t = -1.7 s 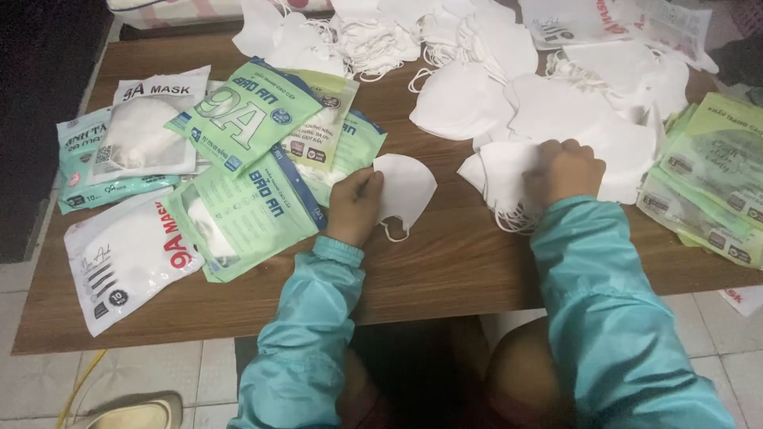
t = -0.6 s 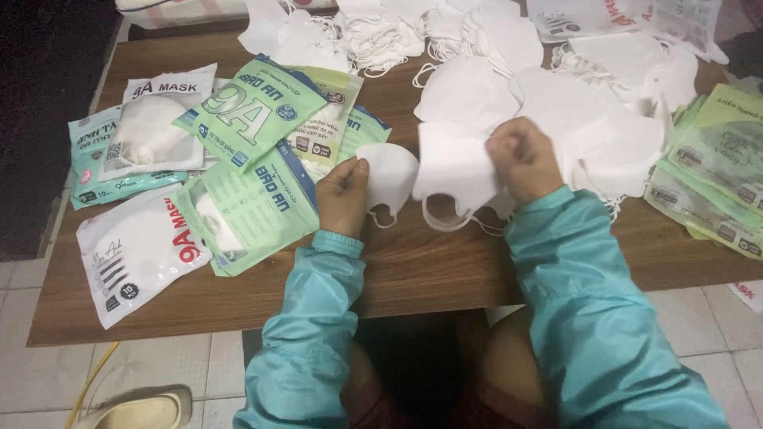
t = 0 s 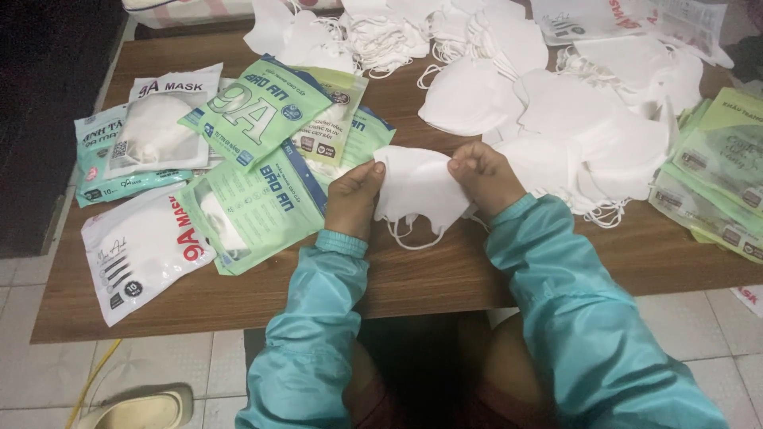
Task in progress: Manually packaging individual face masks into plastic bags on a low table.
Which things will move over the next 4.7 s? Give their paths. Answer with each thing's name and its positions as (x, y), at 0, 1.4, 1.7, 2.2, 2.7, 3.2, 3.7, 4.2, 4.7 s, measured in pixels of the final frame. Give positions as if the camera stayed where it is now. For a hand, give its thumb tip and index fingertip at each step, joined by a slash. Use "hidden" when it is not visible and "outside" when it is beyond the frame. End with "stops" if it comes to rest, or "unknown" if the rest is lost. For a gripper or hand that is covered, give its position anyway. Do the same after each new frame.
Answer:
white face mask: (423, 188) (411, 197) (409, 199) hidden hidden hidden hidden hidden hidden
white face mask: hidden (511, 172) (511, 172) (488, 179) (478, 164) (418, 188) hidden hidden hidden
white face mask: hidden hidden hidden hidden hidden hidden (494, 169) (502, 169) (464, 159)
left hand: (376, 167)/(377, 161) (377, 175)/(387, 172) (385, 174)/(388, 164) (360, 168)/(363, 158) stops
right hand: (454, 167)/(453, 164) (419, 178)/(427, 154) (422, 184)/(420, 179) (505, 178)/(527, 154) (496, 159)/(505, 151) (437, 183)/(444, 180) (503, 155)/(516, 141) (530, 154)/(550, 120) (500, 137)/(504, 130)

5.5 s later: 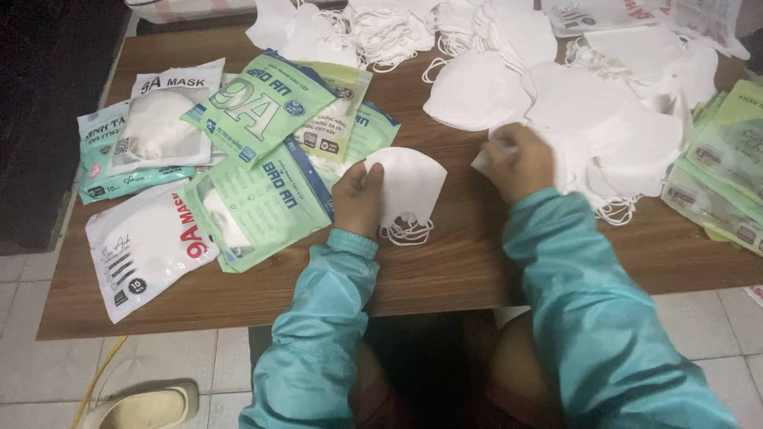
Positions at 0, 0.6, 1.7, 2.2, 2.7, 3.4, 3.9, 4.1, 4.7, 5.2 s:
white face mask: hidden (509, 164) (508, 162) (507, 160) (495, 179) (498, 172) (482, 141) (474, 146) (414, 180) hidden
right hand: (485, 150)/(495, 137) (530, 161)/(560, 120) (545, 148)/(552, 129) (550, 138)/(550, 134) (527, 162)/(543, 128) (529, 152)/(547, 135) (530, 131)/(533, 128) (519, 134)/(519, 132) (451, 170)/(451, 170) (529, 164)/(563, 133)

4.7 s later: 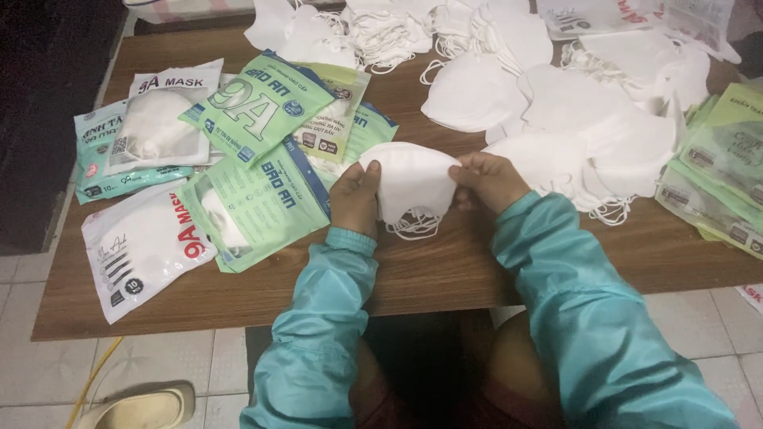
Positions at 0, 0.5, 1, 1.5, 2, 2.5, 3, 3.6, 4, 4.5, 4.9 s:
stack of white face masks: (405, 191) (413, 185) (415, 189) (414, 188) (414, 187) (406, 186) (417, 189) stops
white face mask: hidden (507, 165) (505, 168) (503, 169) (500, 173) (472, 155) (420, 181) hidden hidden hidden hidden
small stack of white face masks: hidden hidden hidden hidden hidden hidden (525, 167) (525, 167) (515, 171) (511, 174) (481, 185)
left hand: (372, 162)/(373, 160) (372, 163)/(367, 160) (376, 164)/(376, 159) (375, 163)/(377, 158) (378, 164)/(380, 159) (374, 164)/(375, 160) (383, 166)/(384, 162) stops
right hand: (451, 169)/(451, 169) (527, 164)/(561, 134) (531, 169)/(549, 143) (518, 169)/(547, 132) (516, 172)/(533, 132) (487, 159)/(499, 142) (431, 190)/(440, 175) (522, 169)/(558, 133) (522, 169)/(543, 147) (525, 173)/(528, 163) (511, 166)/(513, 156)

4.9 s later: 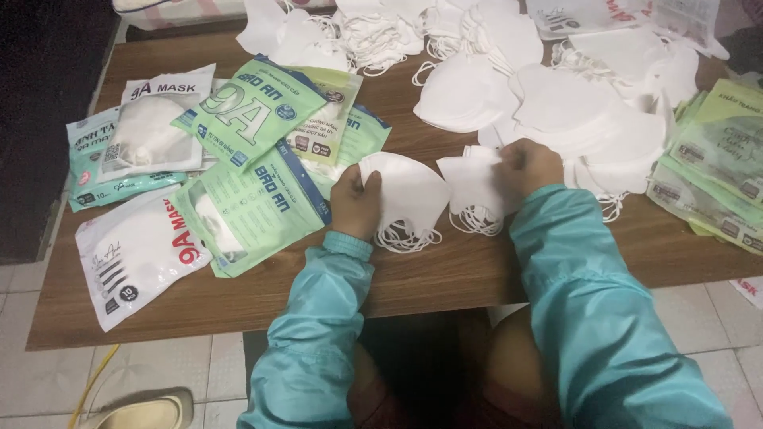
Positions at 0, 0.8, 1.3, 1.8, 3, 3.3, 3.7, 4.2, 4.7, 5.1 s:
stack of white face masks: (410, 193) (408, 193) (405, 189) (420, 196) (400, 147) (409, 132) (412, 164) (420, 194) (433, 199) (438, 192)
small stack of white face masks: (475, 185) (524, 54) stops
white face mask: hidden (477, 178) (434, 181) (420, 192) hidden hidden hidden hidden hidden hidden
white face mask: hidden hidden hidden hidden (494, 160) (490, 146) (490, 147) (431, 200) hidden hidden
white face mask: hidden hidden hidden hidden hidden hidden hidden hidden (489, 173) (503, 156)
left hand: (375, 172)/(373, 165) (373, 173)/(372, 165) (376, 167)/(374, 162) (390, 179)/(384, 170) (382, 147)/(381, 133) (393, 127)/(392, 117) (399, 154)/(399, 150) (410, 176)/(408, 175) (409, 181)/(406, 182) (426, 176)/(420, 172)
right hand: (504, 166)/(505, 155) (504, 172)/(502, 156) (466, 164)/(467, 157) (423, 190)/(447, 159) (510, 154)/(526, 134) (508, 147)/(519, 127) (522, 126)/(521, 120) (443, 181)/(445, 175) (499, 186)/(521, 163) (541, 143)/(541, 139)

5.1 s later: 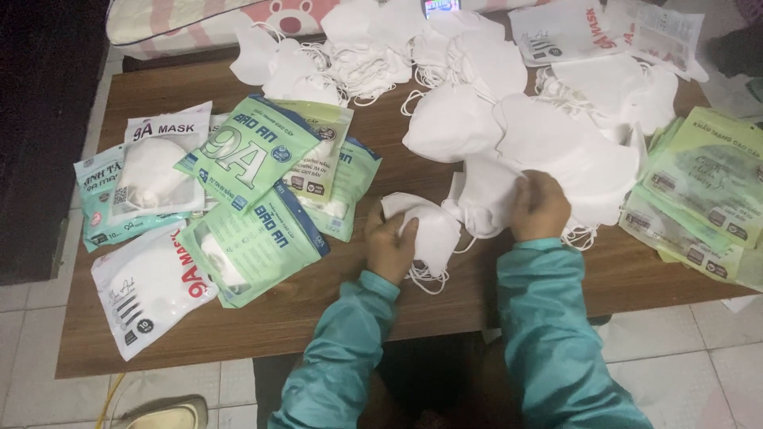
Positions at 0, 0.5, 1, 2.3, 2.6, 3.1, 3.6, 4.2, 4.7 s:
stack of white face masks: (427, 230) (419, 227) (420, 227) (416, 233) (383, 210) (369, 204) (333, 194) (390, 216) (399, 224)
small stack of white face masks: (471, 212) (471, 212) (470, 200) (431, 225) hidden hidden hidden hidden hidden
white face mask: (489, 191) (438, 221) hidden hidden hidden hidden hidden hidden hidden
small bunch of white face masks: hidden hidden hidden hidden (425, 243) (425, 236) (410, 231) (476, 213) (473, 215)
left hand: (414, 217)/(410, 210) (390, 208)/(401, 211) (387, 208)/(396, 205) (394, 212)/(399, 211) (351, 199)/(349, 196) (331, 198)/(337, 194) (307, 201)/(314, 194) (357, 202)/(356, 195) (375, 207)/(372, 199)
right hand: (524, 180)/(525, 175) (465, 205)/(464, 199) (478, 203)/(487, 195) (428, 218)/(429, 215) (436, 212)/(444, 203) (567, 183)/(578, 176) (419, 240)/(440, 205) (496, 219)/(519, 189) (518, 194)/(525, 188)

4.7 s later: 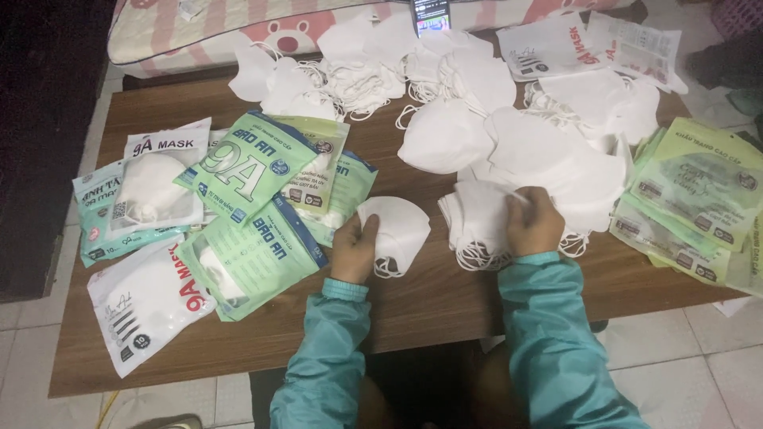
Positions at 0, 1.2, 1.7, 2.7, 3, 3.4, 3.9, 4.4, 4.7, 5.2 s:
stack of white face masks: (397, 231) (410, 228) (410, 230) (409, 234) (408, 240) (416, 238) (410, 238) (409, 235) (398, 235) (416, 240)
white face mask: (489, 209) (411, 226) hidden hidden hidden hidden hidden hidden hidden hidden
white face mask: hidden (475, 215) (475, 217) (480, 202) (427, 238) (418, 237) hidden hidden hidden hidden
white face mask: hidden hidden hidden hidden hidden hidden (471, 218) (476, 204) (446, 224) (420, 237)
left hand: (373, 215)/(370, 207) (381, 214)/(376, 204) (384, 219)/(392, 209) (390, 219)/(393, 214) (401, 212)/(400, 213) (387, 216)/(391, 219) (386, 218)/(385, 220) (382, 214)/(385, 217) (374, 211)/(384, 213) (388, 214)/(399, 219)
right hand: (511, 201)/(518, 195) (489, 222)/(510, 197) (502, 213)/(509, 203) (498, 205)/(507, 201) (447, 231)/(452, 217) (480, 218)/(494, 201) (497, 222)/(505, 206) (496, 205)/(508, 195) (467, 217)/(478, 199) (438, 226)/(447, 212)

